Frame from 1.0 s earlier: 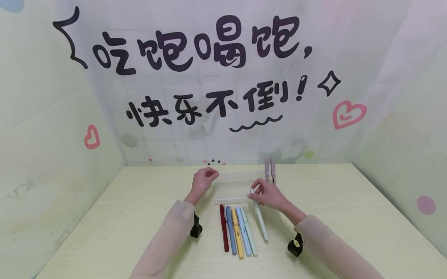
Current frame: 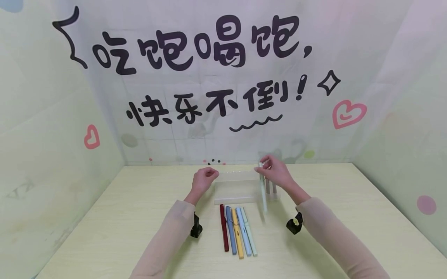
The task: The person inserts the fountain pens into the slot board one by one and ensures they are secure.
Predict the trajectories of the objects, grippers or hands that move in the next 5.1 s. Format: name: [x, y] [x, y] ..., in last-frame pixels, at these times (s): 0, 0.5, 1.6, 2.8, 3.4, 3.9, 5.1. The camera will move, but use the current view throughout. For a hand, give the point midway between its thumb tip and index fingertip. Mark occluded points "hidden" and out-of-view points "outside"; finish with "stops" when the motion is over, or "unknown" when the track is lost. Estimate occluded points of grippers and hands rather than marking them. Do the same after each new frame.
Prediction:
pale mint green fountain pen: [263, 188] [264, 180] [265, 173] [263, 177] stops
right hand: [252, 166] [255, 158] [256, 154] [254, 160] stops

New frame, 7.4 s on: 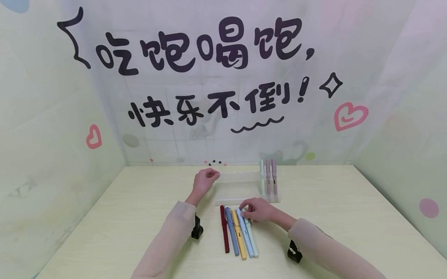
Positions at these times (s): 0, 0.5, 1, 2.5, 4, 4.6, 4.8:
pale mint green fountain pen: [251, 233] [254, 233] [256, 233] [258, 223] [260, 183] [260, 176] [260, 176]
right hand: [234, 212] [238, 212] [240, 213] [241, 201] [252, 160] [255, 155] [255, 156]

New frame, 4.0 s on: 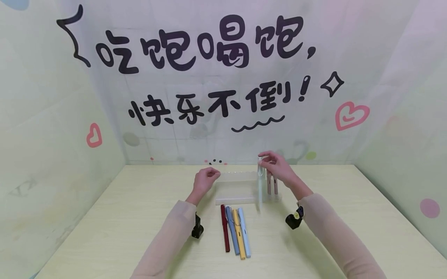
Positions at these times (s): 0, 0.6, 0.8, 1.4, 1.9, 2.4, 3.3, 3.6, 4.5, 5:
right hand: [252, 159] [255, 154] [255, 156] [253, 160] [252, 163] [251, 162] [250, 161] [250, 161] [261, 150] [257, 164]

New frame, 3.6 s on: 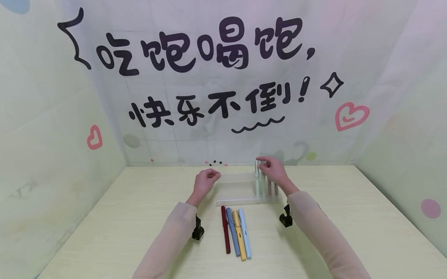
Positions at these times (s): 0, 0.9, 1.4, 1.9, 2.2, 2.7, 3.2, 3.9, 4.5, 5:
light blue fountain pen: [245, 234] [245, 234] [245, 234] [245, 234] [245, 234] [245, 234] [247, 234] [258, 235] [258, 229] [256, 223]
right hand: [250, 162] [261, 150] [257, 165] [245, 187] [240, 202] [231, 212] [234, 215] [239, 214] [240, 206] [240, 200]

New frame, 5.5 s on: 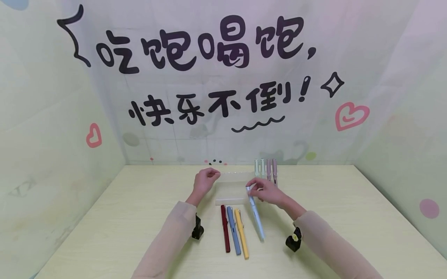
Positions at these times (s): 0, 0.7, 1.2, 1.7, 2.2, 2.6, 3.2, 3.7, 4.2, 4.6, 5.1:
light blue fountain pen: [256, 213] [257, 194] [255, 184] [255, 177] [255, 174] [254, 176] [253, 179] stops
right hand: [242, 190] [245, 172] [248, 163] [250, 156] [250, 155] [249, 159] [247, 164] stops

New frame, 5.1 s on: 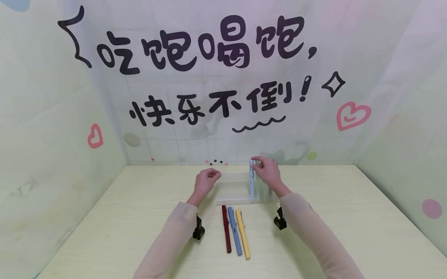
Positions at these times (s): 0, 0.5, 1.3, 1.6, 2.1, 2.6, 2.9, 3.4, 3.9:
right hand: [245, 162] [245, 161] [243, 176] [242, 185] [236, 204] [232, 213] [231, 214] [231, 215] [232, 212]

